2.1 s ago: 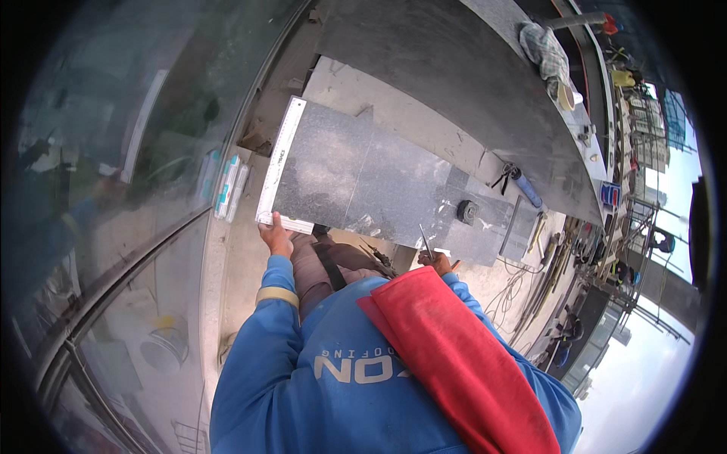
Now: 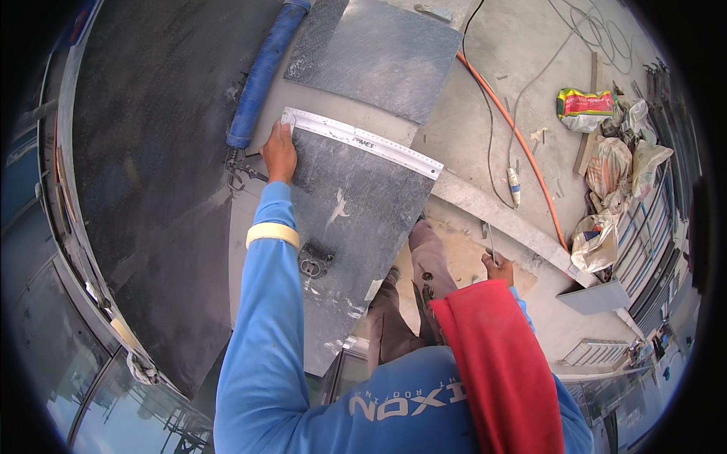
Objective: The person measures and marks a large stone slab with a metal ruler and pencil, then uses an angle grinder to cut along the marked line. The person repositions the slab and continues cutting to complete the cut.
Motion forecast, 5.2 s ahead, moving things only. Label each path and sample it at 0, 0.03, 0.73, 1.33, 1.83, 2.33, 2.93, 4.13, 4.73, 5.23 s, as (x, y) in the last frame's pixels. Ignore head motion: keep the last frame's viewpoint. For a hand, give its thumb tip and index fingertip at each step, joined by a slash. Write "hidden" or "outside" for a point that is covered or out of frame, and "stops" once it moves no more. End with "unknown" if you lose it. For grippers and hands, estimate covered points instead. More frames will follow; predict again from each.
pointed metal scribing blade: (493, 247) (492, 248) (462, 169) (437, 175) (438, 178) (443, 177) (447, 174) (379, 139) (367, 137) (384, 139)
left hand: (288, 124)/(281, 120) (289, 125)/(280, 120) (294, 127)/(273, 122) (294, 130)/(272, 126) (292, 132)/(271, 129) (294, 128)/(274, 119) (301, 131)/(276, 119) (331, 132)/(278, 123) stops
right hand: (484, 258)/(486, 254) (483, 259)/(485, 255) (450, 170)/(455, 163) (434, 177)/(431, 162) (435, 180)/(432, 162) (439, 182)/(433, 161) (437, 176)/(435, 161) (406, 157)/(375, 136) (396, 154)/(367, 133) (410, 155)/(382, 137)

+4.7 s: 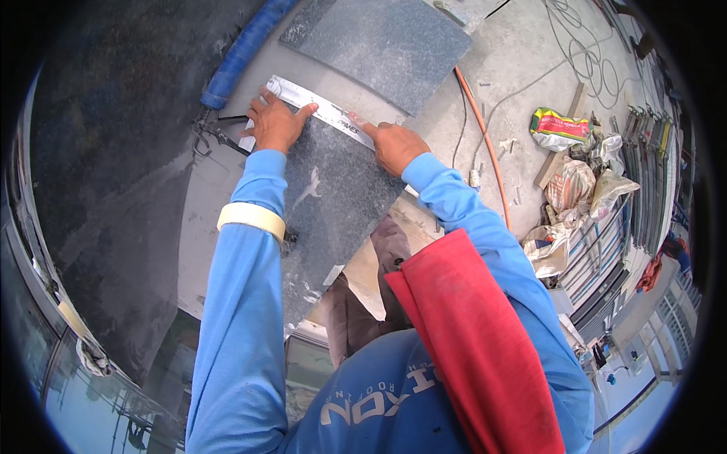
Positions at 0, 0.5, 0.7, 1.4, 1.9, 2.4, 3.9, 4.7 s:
metal L-square ruler: (334, 115) (335, 116) (336, 117) (341, 122) (338, 120) (344, 122) (379, 261) (256, 333)
pointed metal scribing blade: (354, 120) (372, 126) (407, 151) (432, 170) (386, 136) (439, 185) (452, 210) (350, 287)
right hand: (382, 142)/(355, 116) (396, 146)/(370, 123) (428, 170)/(406, 146) (456, 193)/(434, 171) (411, 158)/(382, 136) (437, 204)/(441, 182) (457, 212)/(454, 209) (422, 278)/(422, 273)

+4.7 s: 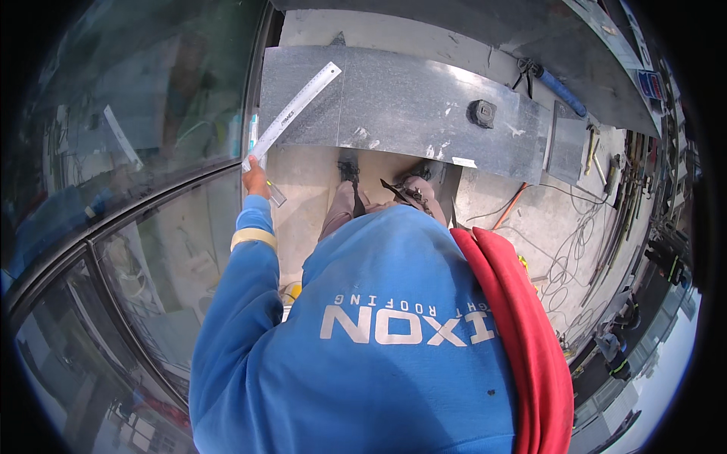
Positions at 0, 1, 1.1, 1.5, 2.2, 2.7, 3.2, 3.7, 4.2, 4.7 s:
metal L-square ruler: (291, 113) (279, 110) (290, 96) (294, 65) (315, 95) (325, 126) (395, 92) (461, 81) (528, 80) (593, 88)
pointed metal scribing blade: (392, 190) (373, 181) (371, 181) (414, 215) (360, 239) (359, 239) (375, 231) (423, 103) (426, 101) (428, 98)
left hand: (250, 154)/(255, 167) (240, 151)/(245, 166) (247, 129)/(250, 143) (250, 86)/(252, 101) (269, 73)/(267, 88) (292, 87)/(279, 90) (349, 46)/(346, 47) (415, 45)/(401, 43) (495, 98)/(494, 64) (563, 175)/(580, 141)
right hand: (462, 233)/(459, 232) (437, 225)/(436, 224) (427, 228)/(426, 227) (397, 224)/(396, 224) (350, 244)/(350, 244) (348, 244)/(346, 246) (363, 233)/(359, 233) (416, 119)/(428, 115) (486, 105)/(501, 92) (560, 156)/(588, 142)

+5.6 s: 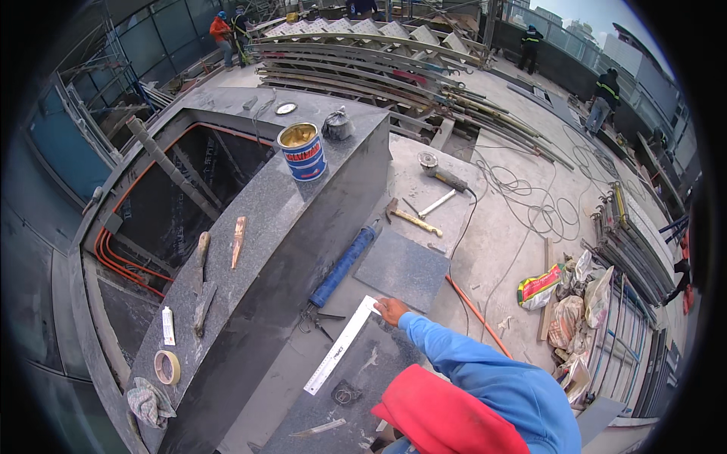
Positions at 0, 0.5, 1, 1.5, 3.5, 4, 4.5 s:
metal L-square ruler: (342, 345) (357, 332) (351, 308) (336, 324) stops
left hand: outside (256, 328)/(242, 310) (236, 317)/(224, 291) (236, 319)/(227, 292) unknown
right hand: (375, 305)/(374, 300) (389, 297)/(390, 295) (383, 281)/(383, 277) (362, 297)/(365, 294) (362, 301)/(369, 294) stops

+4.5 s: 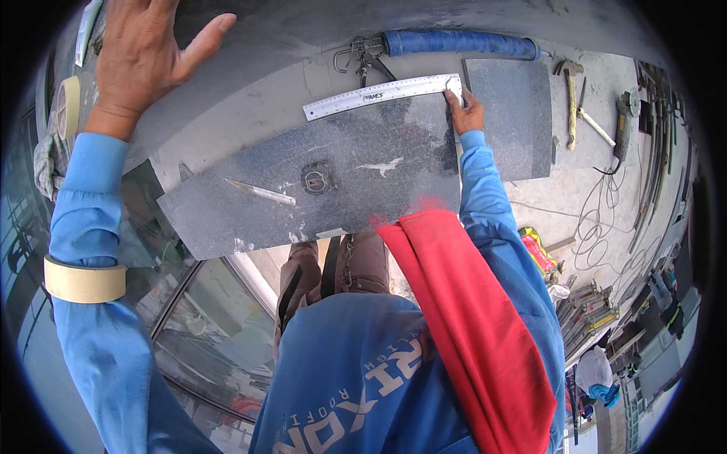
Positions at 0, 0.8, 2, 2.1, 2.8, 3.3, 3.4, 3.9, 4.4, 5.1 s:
metal L-square ruler: (381, 93) (228, 324) hidden hidden (31, 175) stops
long gray stone slab: (301, 182) (301, 182) (301, 182) (301, 182) (301, 182) (301, 182) (301, 182) (279, 187) (276, 185) (282, 193)
small pointed stone shard: hidden (185, 173) (185, 173) (185, 173) (185, 173) (185, 173) (185, 173) (185, 173) (203, 165) hidden
left hand: (221, 17)/outside (272, 214)/(245, 193) (254, 278)/(253, 282) (250, 276)/(250, 282) (225, 244)/(227, 242) (213, 237)/(213, 243) (207, 241)/(209, 244) (196, 234)/(203, 235) (195, 234)/(206, 236) (194, 229)/(200, 232)
right hand: (447, 94)/(457, 88) (551, 154)/(567, 129) (383, 237)/(395, 223) (387, 256)/(399, 245) (326, 284)/(338, 269) (381, 307)/(388, 303) (366, 290)/(371, 286) (225, 204)/(228, 193) (205, 159)/(210, 149) (240, 182)/(243, 169)

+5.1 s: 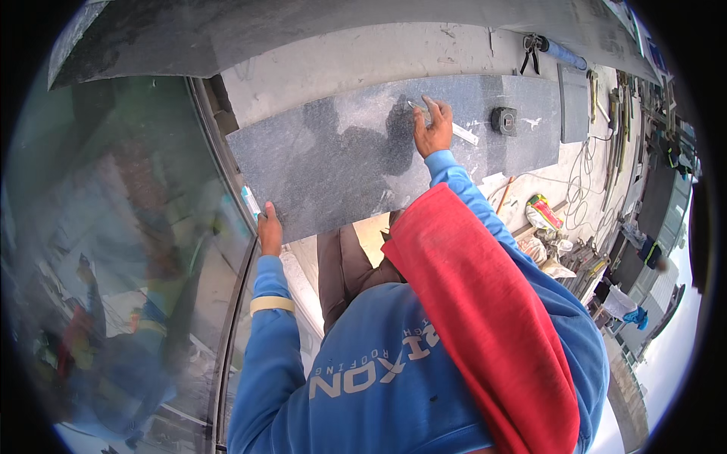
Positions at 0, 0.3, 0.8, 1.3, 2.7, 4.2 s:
long gray stone slab: (407, 148) (406, 143) (418, 130) (419, 128) (412, 143) (522, 159)
left hand: (268, 201)/(261, 212) (267, 198)/(261, 209) (249, 188)/(241, 193) (239, 167)/(238, 179) (251, 171)/(258, 172) (543, 185)/(544, 168)
right hand: (414, 113)/(422, 99) (426, 196)/(442, 190) (446, 181)/(452, 186) (459, 173)/(454, 183) (439, 236)/(445, 231) (475, 292)/(470, 292)

